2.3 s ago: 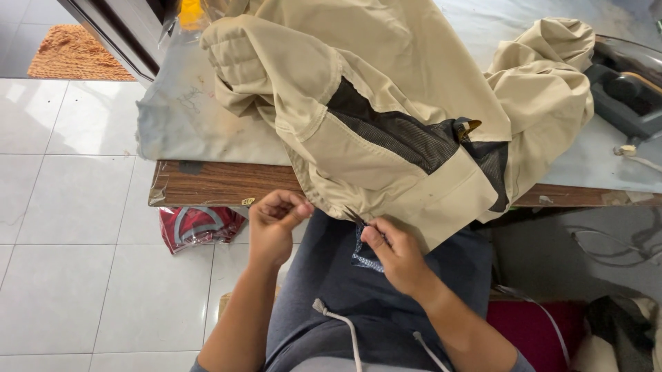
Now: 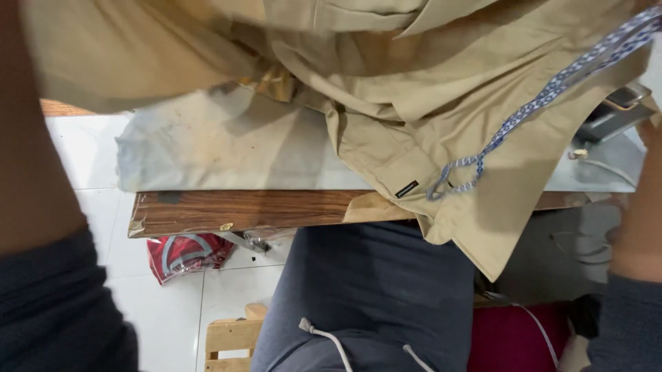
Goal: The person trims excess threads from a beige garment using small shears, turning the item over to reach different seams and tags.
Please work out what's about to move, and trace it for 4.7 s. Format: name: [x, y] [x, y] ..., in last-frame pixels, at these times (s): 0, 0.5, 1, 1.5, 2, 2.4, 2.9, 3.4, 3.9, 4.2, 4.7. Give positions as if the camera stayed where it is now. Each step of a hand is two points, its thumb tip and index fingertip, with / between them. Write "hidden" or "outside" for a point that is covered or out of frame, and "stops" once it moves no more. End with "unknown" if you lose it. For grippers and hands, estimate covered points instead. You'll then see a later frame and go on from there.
beige shirt: hidden [387, 107] [341, 113] [346, 137] [345, 137] [350, 135] stops
blue thread snips with patterned lanyard: hidden hidden [588, 143] [543, 204] [573, 240] [403, 227] [391, 217] [381, 221] [389, 220] [384, 222] [377, 212]

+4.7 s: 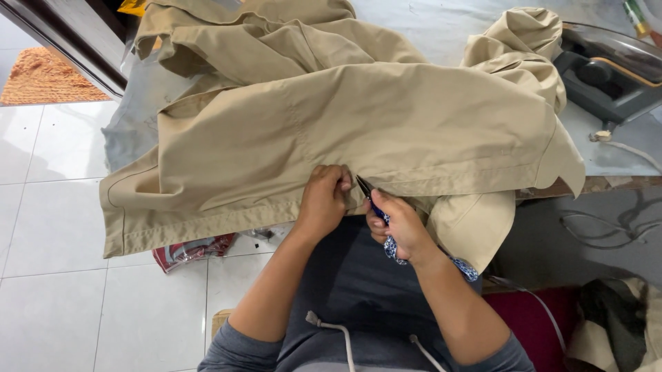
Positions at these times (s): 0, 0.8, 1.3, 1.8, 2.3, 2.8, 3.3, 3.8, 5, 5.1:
blue thread snips with patterned lanyard: [373, 200] [391, 198] [379, 200] [356, 193] [362, 193] [367, 189] [369, 185] [339, 209] [331, 175] [314, 196]
left hand: [341, 182]/[346, 187] [257, 247]/[255, 229] [327, 181]/[326, 182] [311, 177]/[313, 177] [270, 230]/[269, 236] [174, 249]/[168, 256] [231, 219]/[233, 215] [168, 237]/[170, 234] [132, 232]/[131, 227] [153, 226]/[148, 220]
right hand: [374, 189]/[365, 206] [397, 188]/[381, 204] [384, 189]/[369, 205] [355, 185]/[350, 205] [362, 179]/[353, 198] [369, 180]/[357, 193] [371, 176]/[359, 187] [327, 196]/[320, 209] [314, 196]/[337, 167] [296, 222]/[325, 183]

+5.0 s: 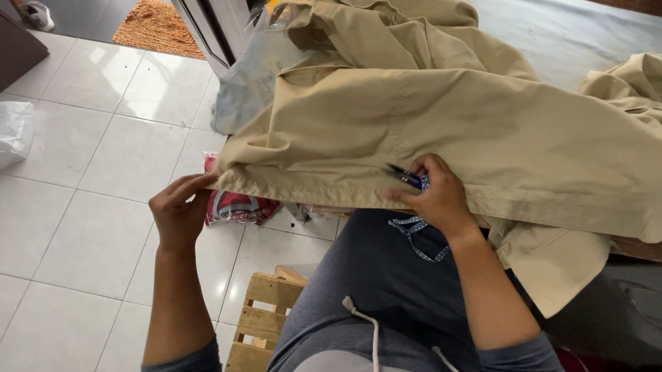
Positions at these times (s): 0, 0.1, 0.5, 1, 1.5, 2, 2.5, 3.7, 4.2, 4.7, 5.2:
beige shirt: [450, 126] [448, 127] [459, 129] [466, 131] [461, 130] [471, 131] [475, 133] stops
blue thread snips with patterned lanyard: [409, 178] [390, 194] [491, 188] [486, 192] [508, 176] [556, 185] [478, 229] [476, 222] [473, 221] [471, 222] [479, 223]
left hand: [219, 180]/[222, 176] [242, 180]/[243, 173] [405, 175]/[400, 142] [434, 192]/[429, 164] [452, 194]/[455, 188] [485, 206]/[497, 202] [472, 205]/[501, 197] [474, 208]/[499, 199] [472, 210]/[503, 200] [471, 210]/[504, 198] [469, 209]/[503, 191]
right hand: [387, 193]/[415, 172] [366, 213]/[403, 183] [469, 175]/[441, 177] [446, 173]/[452, 174] [476, 168]/[473, 172] [532, 176]/[526, 176] [487, 238]/[459, 233] [485, 225]/[462, 233] [482, 224]/[460, 233] [479, 226]/[455, 237] [488, 226]/[461, 235]

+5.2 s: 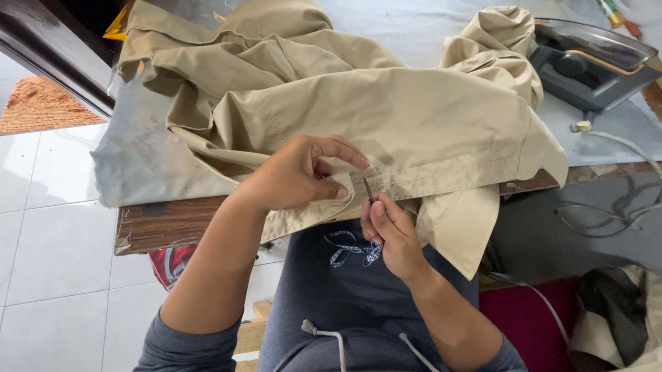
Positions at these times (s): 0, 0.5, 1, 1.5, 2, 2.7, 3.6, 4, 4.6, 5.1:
blue thread snips with patterned lanyard: [371, 200] [380, 183] [375, 181] [379, 186] [379, 181] [353, 213] [383, 216] [376, 220] [370, 219] [376, 222]
left hand: [343, 194]/[366, 168] [316, 180]/[308, 153] [145, 266]/[90, 239] [345, 178]/[344, 165] [346, 166]/[344, 171] [340, 172]/[338, 178] [356, 206]/[356, 195] [356, 199]/[355, 198] [349, 196]/[349, 198] [355, 207]/[354, 204]
right hand: [378, 201]/[361, 216] [335, 187]/[349, 178] [340, 184]/[348, 176] [349, 182]/[353, 179] [352, 181]/[356, 178] [360, 202]/[341, 221] [386, 221]/[376, 226] [373, 228]/[378, 226] [365, 229]/[378, 223] [372, 233]/[386, 232]

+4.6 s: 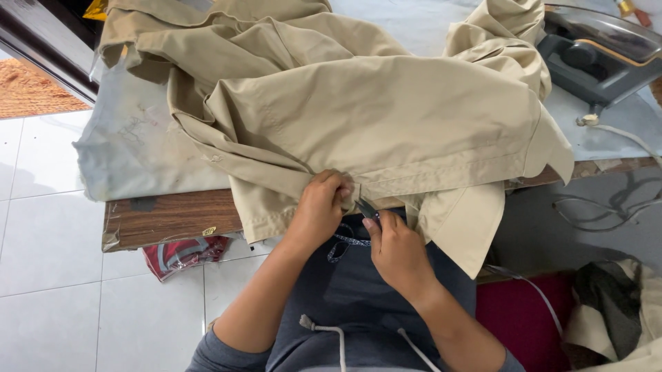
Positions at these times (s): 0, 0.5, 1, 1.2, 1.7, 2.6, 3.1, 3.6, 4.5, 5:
beige shirt: [352, 111] [350, 111] [352, 111] [352, 111] [353, 111] [349, 113] [347, 116] [342, 119] [307, 129] [307, 132]
blue thread snips with patterned lanyard: [370, 213] [377, 217] [377, 218] [370, 211] [368, 209] [372, 208] [374, 200] [305, 305] [514, 135] [518, 117]
left hand: [349, 189]/[349, 191] [355, 201]/[354, 198] [356, 192]/[351, 194] [355, 192]/[351, 195] [353, 191]/[352, 194] [334, 204]/[332, 207] [166, 275]/[148, 255] [232, 219]/[220, 203] [45, 161]/[48, 162] [74, 181]/[53, 164]
right hand: [365, 223]/[378, 217] [373, 228]/[386, 226] [371, 227]/[386, 224] [365, 221]/[383, 226] [362, 216]/[380, 227] [367, 213]/[381, 221] [348, 203]/[362, 189] [282, 311]/[282, 314] [477, 143]/[495, 136] [530, 131]/[511, 108]

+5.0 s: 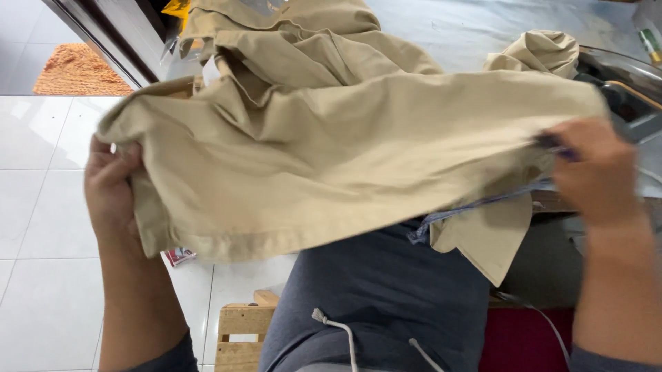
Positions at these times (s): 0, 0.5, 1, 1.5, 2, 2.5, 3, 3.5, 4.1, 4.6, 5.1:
beige shirt: [357, 134] [421, 154] [416, 147] [421, 145] stops
blue thread snips with patterned lanyard: [556, 146] [466, 140] [395, 135] [457, 150] [456, 152] [358, 163] [362, 164] [364, 170] [349, 176] [346, 174] [346, 182]
left hand: [143, 152]/[127, 134] [278, 265]/[248, 237] [260, 163]/[244, 144] [291, 186]/[290, 172] [326, 183]/[337, 180] [312, 148]/[306, 132] [332, 172]/[327, 171] [327, 169]/[327, 170] [329, 180]/[328, 180] [332, 187]/[328, 186] [290, 205]/[289, 206]

